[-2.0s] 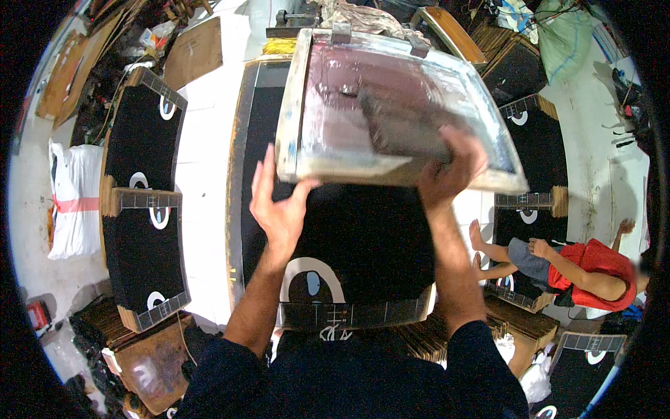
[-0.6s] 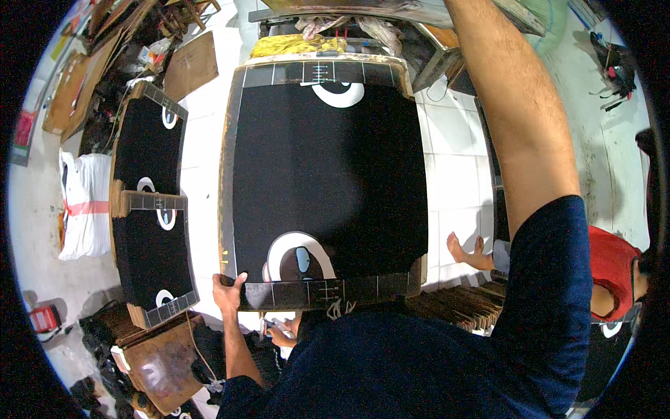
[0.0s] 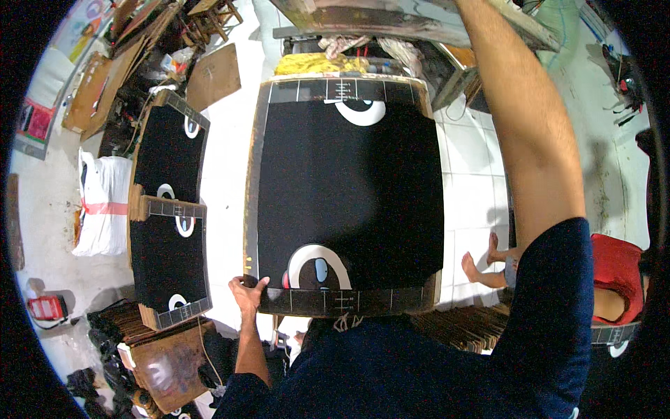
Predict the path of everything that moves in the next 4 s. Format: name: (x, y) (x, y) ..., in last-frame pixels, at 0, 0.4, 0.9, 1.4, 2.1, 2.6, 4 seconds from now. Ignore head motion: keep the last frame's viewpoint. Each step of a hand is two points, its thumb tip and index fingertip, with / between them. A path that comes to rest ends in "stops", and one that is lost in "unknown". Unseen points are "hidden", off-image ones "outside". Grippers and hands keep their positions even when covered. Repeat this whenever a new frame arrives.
hinged screen-printing frame: (403, 17) (398, 63) (381, 128) (381, 130) (379, 132) (377, 130) (379, 137)
squeegee: hidden (401, 8) (383, 132) (376, 127) (373, 134) (372, 113) (364, 93)
left hand: (266, 279)/(242, 279) (287, 191)/(262, 178) (302, 188)/(299, 192) (329, 205)/(298, 175) (326, 208)/(296, 177) (327, 210)/(297, 179) (320, 211)/(292, 180)
right hand: outside (427, 27)/(420, 8) (397, 145)/(390, 126) (375, 134)/(374, 120) (372, 138)/(371, 123) (375, 113)/(370, 103) (363, 93)/(359, 89)

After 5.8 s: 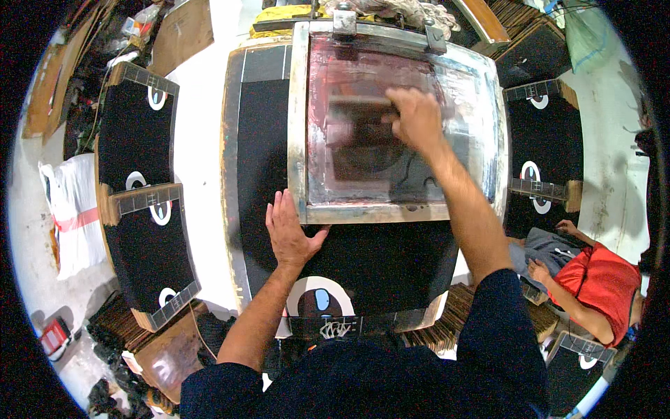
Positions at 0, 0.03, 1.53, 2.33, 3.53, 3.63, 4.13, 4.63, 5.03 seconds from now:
squeegee: (387, 105) (389, 94) (389, 104) (395, 120) (389, 43) (389, 52) (386, 135) (392, 101) (390, 99)
right hand: (390, 117)/(389, 93) (388, 105)/(388, 82) (389, 107)/(388, 94) (393, 126)/(395, 106) (383, 53)/(380, 34) (384, 64)/(380, 44) (391, 152)/(388, 126) (396, 111)/(395, 94) (395, 107)/(394, 84)

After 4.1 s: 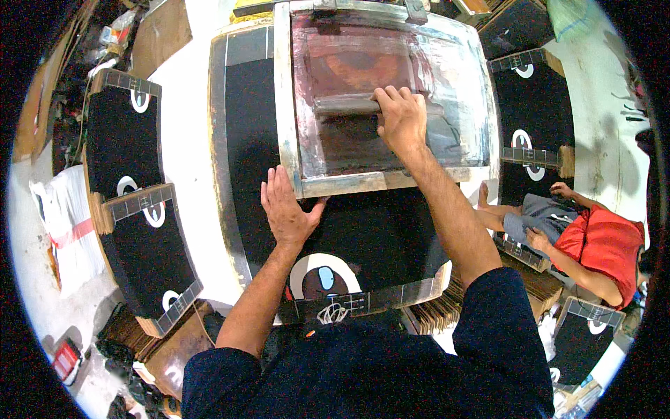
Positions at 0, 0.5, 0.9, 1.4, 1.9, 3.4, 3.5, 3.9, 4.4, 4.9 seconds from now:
hinged screen-printing frame: (385, 96) (385, 97) (382, 96) (386, 93) (415, 77) outside outside outside outside outside
squeegee: (375, 106) (378, 72) (376, 72) (366, 7) outside stops
board with black eye-print fabric: hidden hidden hidden hidden hidden (270, 205) (263, 208) (219, 211) (247, 213) (265, 180)
left hand: (324, 197)/(281, 167) (326, 196)/(274, 164) (325, 199)/(273, 166) (324, 199)/(271, 166) (303, 164)/(230, 111) (268, 291)/(266, 285) (260, 289)/(259, 284) (221, 294)/(220, 295) (302, 339)/(292, 332) (197, 268)/(180, 274)
right hand: (381, 124)/(376, 98) (383, 82)/(380, 65) (381, 79)/(378, 56) (368, 18)/outside (418, 95)/(437, 83) unknown

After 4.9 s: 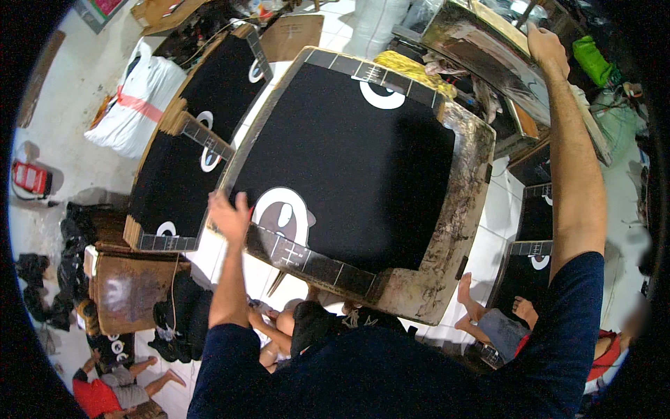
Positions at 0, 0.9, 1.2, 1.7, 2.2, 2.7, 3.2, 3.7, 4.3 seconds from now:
hinged screen-printing frame: (505, 65) (513, 77) (520, 84) (518, 71) (516, 59) (474, 140) (447, 155) stops
squeegee: (471, 79) (471, 79) (471, 79) (471, 79) (471, 79) (471, 79) (452, 99) (450, 103) (451, 111)
board with black eye-print fabric: (343, 170) (397, 205) (388, 208) (389, 205) (393, 194) (401, 197) stops
left hand: (245, 198)/(225, 193) (280, 250)/(269, 251) (279, 268)/(261, 258) (284, 258)/(265, 248) (290, 252)/(267, 237) (368, 131)/(385, 141) (378, 199)/(360, 158) (381, 201)/(364, 160) (382, 200)/(367, 158)
right hand: (528, 22)/(539, 28) (534, 29)/(540, 40) (533, 23)/(545, 39) (538, 20)/(547, 32) (534, 19)/(544, 34) (463, 151)/(466, 147) (451, 102)/(459, 85) (446, 104)/(451, 96) (450, 117)/(453, 105)

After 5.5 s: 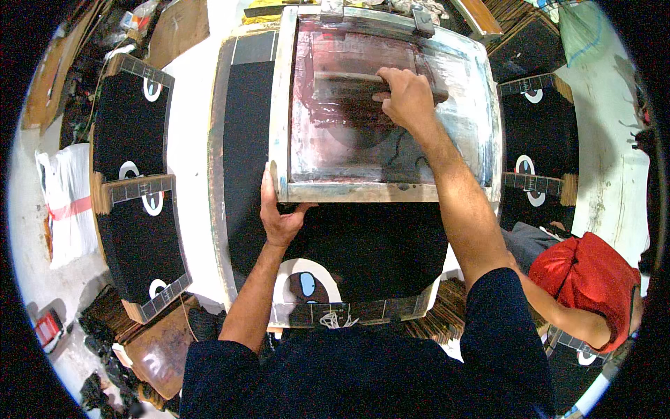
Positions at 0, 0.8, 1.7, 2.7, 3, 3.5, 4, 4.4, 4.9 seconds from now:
hinged screen-printing frame: (385, 109) (379, 107) (419, 45) outside outside outside outside outside outside
squeegee: (379, 86) (368, 22) outside hidden hidden hidden hidden hidden hidden
board with black eye-print fabric: hidden hidden hidden (263, 223) (257, 223) (256, 226) (222, 241) (146, 274) (229, 288)
left hand: (316, 202)/(268, 172) (308, 204)/(266, 176) (215, 160)/(180, 128) (280, 291)/(271, 282) (272, 296)/(267, 285) (263, 300)/(255, 292) (217, 275)/(215, 272) (129, 271)/(126, 271) (356, 354)/(358, 344)
right hand: (378, 96)/(380, 78) (364, 27)/(371, 15) outside unknown

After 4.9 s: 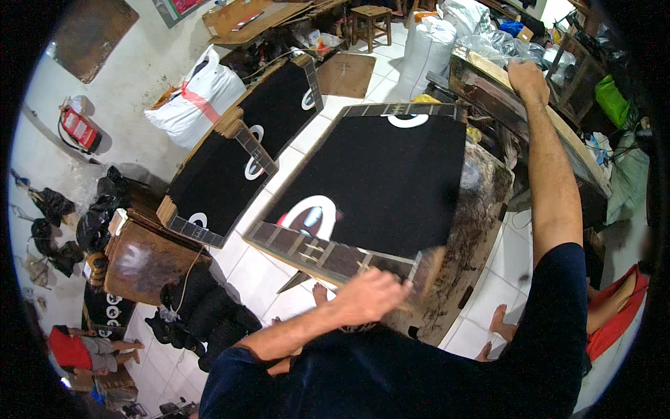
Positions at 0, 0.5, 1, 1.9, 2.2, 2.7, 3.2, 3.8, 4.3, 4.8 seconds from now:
hinged screen-printing frame: (518, 115) (522, 121) (513, 111) (512, 110) (517, 107) (521, 105) (522, 112) (526, 87) (520, 82) (514, 88)
board with black eye-print fabric: (366, 189) (380, 190) (386, 198) (399, 235) (404, 230) (409, 225) (408, 229) (413, 221) (419, 219) (418, 216)
left hand: (392, 301)/(406, 283) (376, 266)/(376, 245) (274, 212)/(277, 227) (303, 252)/(294, 244) (310, 245)/(300, 236) (312, 238)/(303, 221) (310, 238)/(300, 222) (338, 223)/(325, 198) (465, 176)/(468, 147) (467, 178)/(467, 151)
right hand: (513, 59)/(524, 67) (510, 63)/(523, 73) (520, 66)/(532, 75) (520, 66)/(530, 77) (522, 55)/(537, 70) (525, 48)/(540, 59) (520, 39)/(540, 51) (525, 39)/(535, 49) (521, 25)/(526, 28) (511, 3)/(516, 1)

